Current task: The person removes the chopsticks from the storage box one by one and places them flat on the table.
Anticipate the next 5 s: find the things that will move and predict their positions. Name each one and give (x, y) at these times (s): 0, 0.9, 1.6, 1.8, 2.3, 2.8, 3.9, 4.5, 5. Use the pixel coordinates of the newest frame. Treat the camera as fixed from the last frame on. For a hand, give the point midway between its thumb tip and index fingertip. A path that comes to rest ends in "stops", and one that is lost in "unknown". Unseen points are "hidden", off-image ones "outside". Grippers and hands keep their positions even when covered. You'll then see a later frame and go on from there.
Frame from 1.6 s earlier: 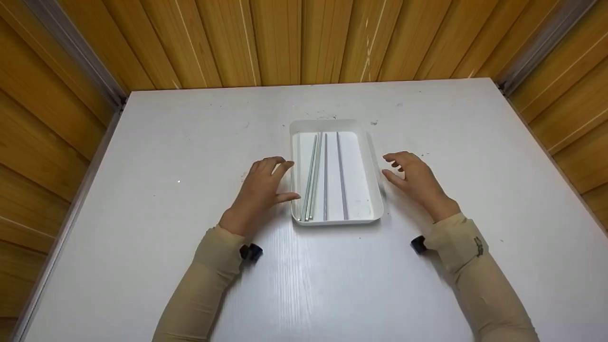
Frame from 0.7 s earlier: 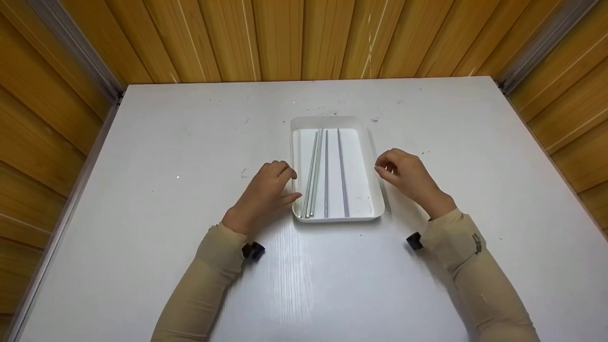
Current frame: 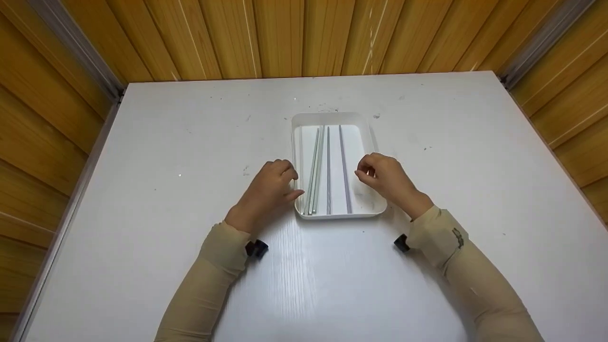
purple chopstick: (345, 169) (345, 169) (345, 170) (345, 169) (346, 170) (348, 169) (358, 164) (362, 162) (364, 160)
right hand: (363, 177) (352, 179) (352, 181) (353, 181) (353, 181) (354, 180) (367, 174) (370, 171) (374, 171)

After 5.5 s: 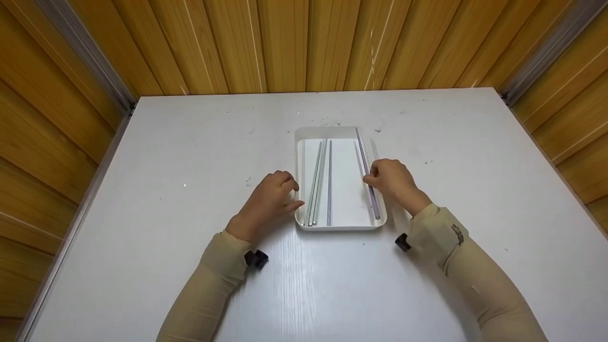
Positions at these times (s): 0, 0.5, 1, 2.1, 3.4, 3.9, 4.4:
purple chopstick: (367, 173) (371, 173) (375, 174) (383, 176) (385, 183) stops
right hand: (376, 183) (381, 184) (385, 184) (393, 187) (395, 192) stops

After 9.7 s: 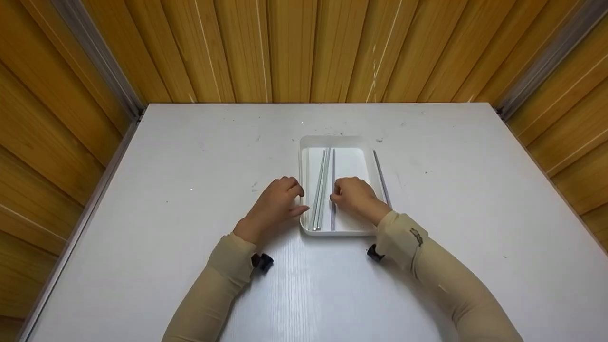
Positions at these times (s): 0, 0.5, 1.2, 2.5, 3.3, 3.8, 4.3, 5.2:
purple chopstick: (333, 189) (334, 189) (334, 189) (342, 187) (349, 184) (354, 183) (359, 181) (369, 180)
right hand: (342, 201) (340, 201) (340, 203) (347, 196) (357, 195) (361, 193) (366, 190) (375, 190)

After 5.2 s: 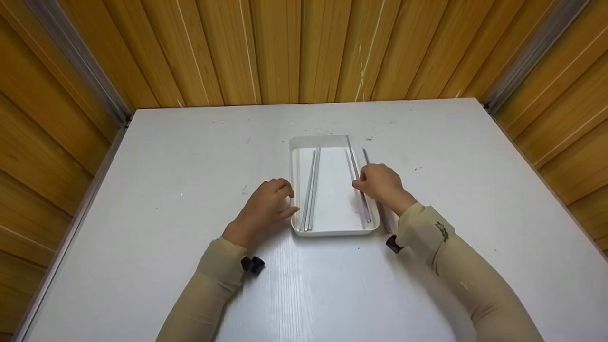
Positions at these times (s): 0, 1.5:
purple chopstick: (358, 179) (376, 184)
right hand: (365, 188) (383, 191)

